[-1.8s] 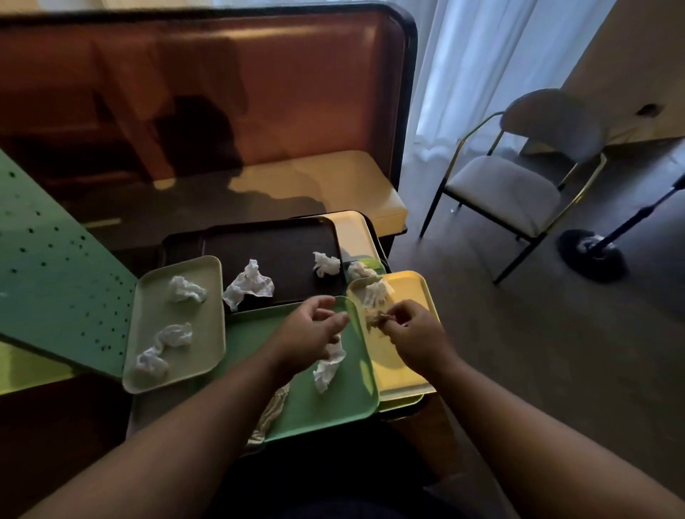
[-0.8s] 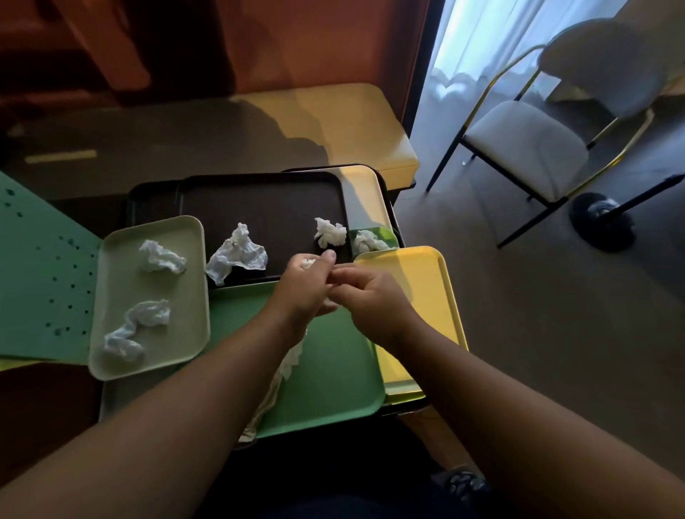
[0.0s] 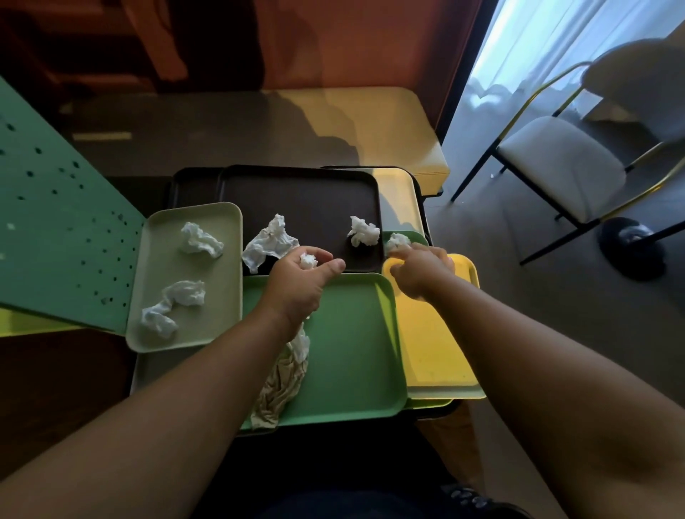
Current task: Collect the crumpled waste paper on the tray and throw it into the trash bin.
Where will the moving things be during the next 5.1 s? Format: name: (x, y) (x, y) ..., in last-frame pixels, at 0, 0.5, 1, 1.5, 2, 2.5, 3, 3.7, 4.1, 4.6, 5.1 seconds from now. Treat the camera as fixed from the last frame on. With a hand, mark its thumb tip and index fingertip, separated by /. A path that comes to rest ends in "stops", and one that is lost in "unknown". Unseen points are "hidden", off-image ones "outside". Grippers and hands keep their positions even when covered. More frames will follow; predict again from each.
crumpled white tissue: (308, 260) (303, 241) hidden hidden hidden hidden hidden hidden hidden hidden hidden
crumpled white tissue: (398, 244) (344, 236) (270, 253) hidden hidden hidden hidden hidden hidden hidden hidden
crumpled white tissue: (363, 231) (363, 231) (357, 227) (248, 298) hidden hidden hidden hidden hidden hidden hidden
long crumpled white tissue: (300, 342) (300, 342) (300, 342) (300, 342) (259, 328) (220, 314) hidden hidden hidden hidden hidden
crumpled brown napkin: (280, 387) (280, 387) (280, 387) (280, 387) (280, 387) (273, 367) (222, 309) (191, 308) (154, 347) (157, 341) (158, 327)
large crumpled white tissue: (269, 243) (269, 243) (269, 243) (269, 243) (269, 243) (269, 243) (271, 236) (189, 279) (134, 308) hidden hidden
twisted white tissue: (172, 306) (172, 306) (172, 306) (172, 306) (172, 306) (172, 306) (172, 306) (181, 302) (185, 300) (125, 266) (161, 271)
crumpled white tissue: (201, 240) (201, 240) (201, 240) (201, 240) (201, 240) (201, 240) (201, 240) (201, 240) (201, 240) (201, 240) (187, 233)
left hand: (340, 263)/(332, 261) (324, 223)/(326, 230) (287, 250)/(290, 242) (241, 270)/(252, 260) (240, 274)/(261, 295) (199, 291)/(213, 274) (219, 266)/(225, 263) (181, 251)/(193, 266) (133, 298)/(138, 304) (123, 262)/(154, 281) (140, 269)/(151, 280)
right hand: (399, 269)/(391, 250) (365, 256)/(350, 239) (365, 256)/(352, 244) (282, 295)/(270, 285) (243, 307)/(242, 293) (289, 350)/(282, 345) (215, 294)/(234, 259) (197, 308)/(185, 302) (182, 323)/(169, 304) (157, 312)/(140, 305) (199, 253)/(196, 249)

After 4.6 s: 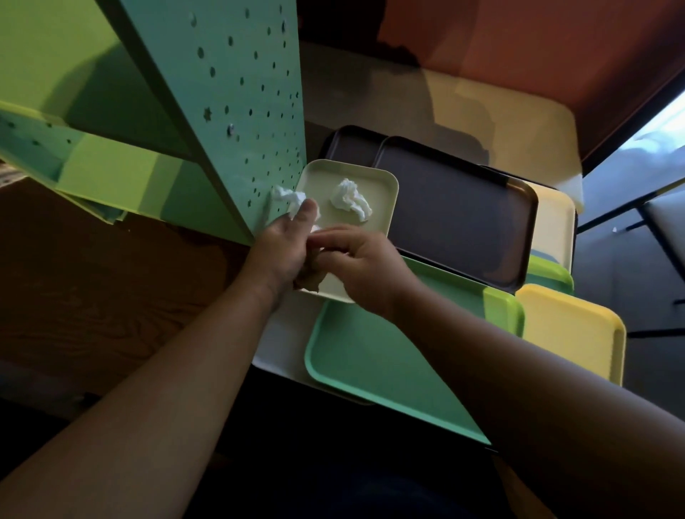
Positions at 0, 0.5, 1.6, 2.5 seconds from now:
twisted white tissue: (291, 201) (317, 216) hidden hidden
crumpled white tissue: (351, 200) (345, 188) outside outside
left hand: (314, 199)/(322, 225) (322, 210)/(321, 223) outside outside
right hand: (323, 256)/(309, 243) (356, 212)/(348, 207) outside outside

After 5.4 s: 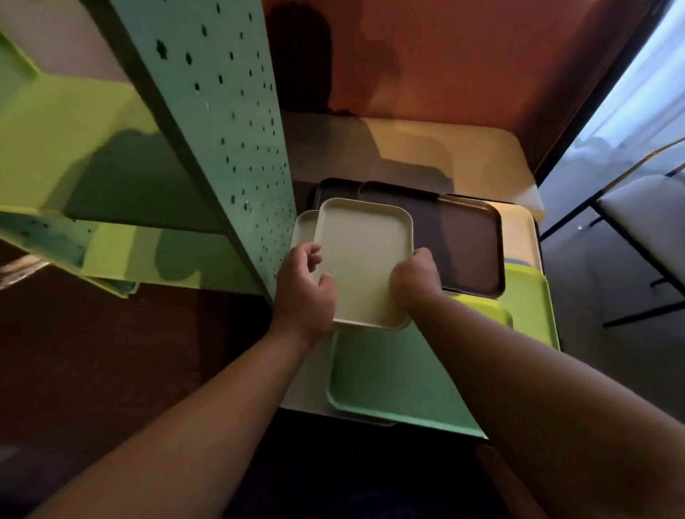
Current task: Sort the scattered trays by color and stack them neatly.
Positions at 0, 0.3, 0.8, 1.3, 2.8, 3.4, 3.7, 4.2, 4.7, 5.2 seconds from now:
small beige tray: (362, 262) (334, 262) (415, 315) (439, 371) (437, 238) (473, 250) (523, 266) (602, 352) (590, 369) (582, 323)
small beige tray: (304, 230) (335, 269) hidden hidden hidden hidden hidden hidden hidden hidden
green tray: (401, 369) (401, 369) (401, 369) (401, 369) (426, 236) (450, 254) (492, 265) (546, 336) (538, 355) (530, 310)
dark brown tray: (441, 238) (441, 238) (441, 238) (441, 238) (418, 285) hidden hidden hidden hidden hidden
green tray: (527, 305) (527, 305) (527, 305) (527, 305) (527, 305) (527, 305) (527, 305) (443, 332) (438, 322) hidden
left hand: (325, 274)/(319, 248) (321, 294)/(319, 266) (341, 278)/(324, 247) (358, 338)/(359, 339) (375, 221)/(359, 228) (392, 241)/(343, 247) (468, 274)/(449, 259) (470, 298)/(454, 316) (447, 317)/(443, 315) (471, 276)/(485, 294)
right hand: (409, 265)/(410, 261) (372, 281)/(374, 271) (448, 270)/(433, 266) (480, 327)/(485, 297) (483, 244)/(492, 242) (519, 272)/(514, 274) (558, 321)/(531, 314) (611, 360)/(596, 351) (593, 369)/(586, 352) (592, 331)/(581, 318)

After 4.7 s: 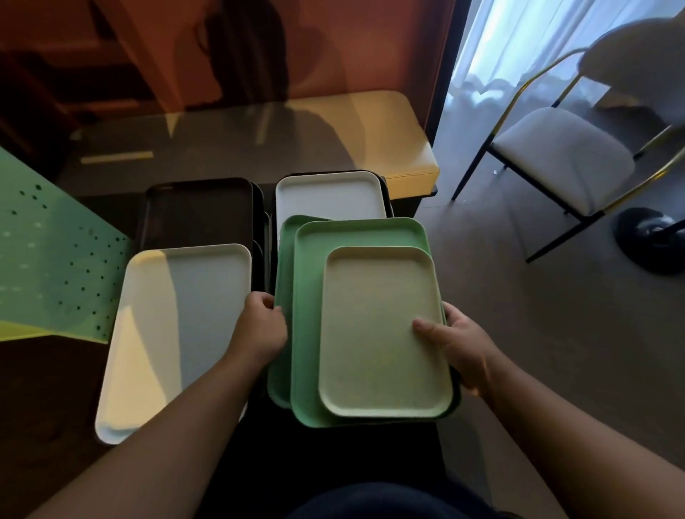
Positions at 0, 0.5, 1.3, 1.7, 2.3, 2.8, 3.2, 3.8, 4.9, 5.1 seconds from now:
small beige tray: (382, 331) (366, 291) (391, 282) (309, 276) (261, 294) (241, 313) (226, 290) (239, 278) (270, 285) (272, 277)
green tray: (370, 322) (344, 278) (370, 268) (272, 262) (211, 288) (188, 306) (164, 284) (177, 273) (228, 283) (231, 275)
white tray: (330, 199) (330, 199) (297, 233) (204, 206) hidden hidden hidden hidden hidden hidden
white tray: (179, 337) (179, 337) (179, 337) (179, 337) (170, 344) (126, 320) (145, 343) (179, 382) (221, 379) (225, 373)
dark brown tray: (198, 215) (198, 215) (198, 215) (198, 215) (198, 215) (198, 215) (198, 215) (198, 215) (182, 260) (191, 248)
left hand: (277, 306)/(276, 304) (278, 260)/(298, 275) (274, 283)/(284, 275) (200, 293)/(219, 282) (122, 362)/(107, 369) (86, 345)/(86, 339) (114, 314)/(139, 298) (114, 272)/(171, 283) (151, 330)/(144, 320) (155, 336)/(167, 313)
right hand: (415, 324)/(415, 307) (407, 287)/(403, 276) (427, 278)/(422, 277) (356, 268)/(348, 257) (289, 292)/(288, 292) (273, 299)/(270, 294) (268, 276)/(260, 262) (279, 278)/(278, 269) (292, 284)/(301, 280) (295, 279)/(301, 273)

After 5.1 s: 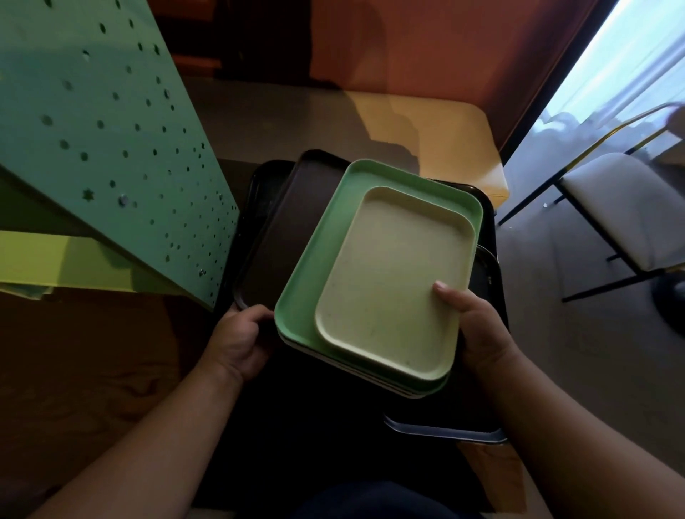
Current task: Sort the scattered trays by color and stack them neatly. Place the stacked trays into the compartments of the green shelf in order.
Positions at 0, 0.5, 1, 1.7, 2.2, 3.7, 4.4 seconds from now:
small beige tray: (397, 281) (443, 292) (502, 290) (480, 324) (490, 316) hidden hidden
green tray: (380, 275) (419, 283) (489, 246) (477, 288) (478, 276) hidden hidden
dark brown tray: hidden hidden hidden (477, 270) (481, 249) hidden hidden
green tray: hidden hidden hidden (477, 257) (481, 238) hidden hidden
white tray: hidden hidden hidden (476, 245) (481, 228) hidden hidden
white tray: (337, 367) (367, 374) (415, 316) (480, 236) (484, 220) hidden hidden
dark brown tray: (291, 230) (353, 222) (401, 222) (473, 223) (480, 208) hidden hidden
left hand: (278, 318)/(281, 294) (334, 275)/(365, 298) (444, 300)/(435, 270) (464, 322)/(422, 270) (456, 319)/(421, 265) unknown
right hand: (432, 290)/(424, 282) (479, 307)/(459, 294) (545, 312)/(579, 266) (521, 333)/(536, 301) (526, 326)/(533, 312) unknown

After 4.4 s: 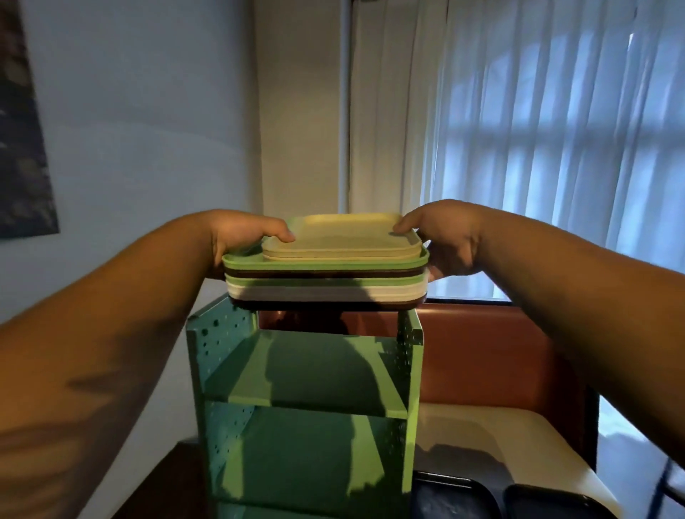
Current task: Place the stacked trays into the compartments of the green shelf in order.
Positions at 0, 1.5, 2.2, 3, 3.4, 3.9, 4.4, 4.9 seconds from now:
small beige tray: (342, 235) (341, 340) (341, 340) hidden hidden hidden hidden hidden
green tray: (326, 260) (327, 381) (327, 381) hidden hidden hidden hidden hidden
dark brown tray: (326, 273) (324, 388) (324, 388) hidden hidden hidden hidden hidden
green tray: (326, 281) (324, 394) (324, 394) hidden hidden hidden hidden hidden
white tray: (326, 290) (323, 401) (323, 401) hidden hidden hidden hidden hidden
white tray: (326, 297) (323, 407) (323, 407) hidden hidden hidden hidden hidden
dark brown tray: (326, 306) (323, 413) (323, 413) hidden hidden hidden hidden hidden
black tray: (557, 504) (557, 504) (557, 504) (557, 504) (557, 504) outside outside hidden
left hand: (296, 241)/(288, 269) (339, 268)/(343, 264) (576, 426)/(566, 402) outside outside outside outside outside
right hand: (394, 239)/(395, 249) (400, 258)/(394, 263) (598, 415)/(584, 405) outside outside outside outside outside

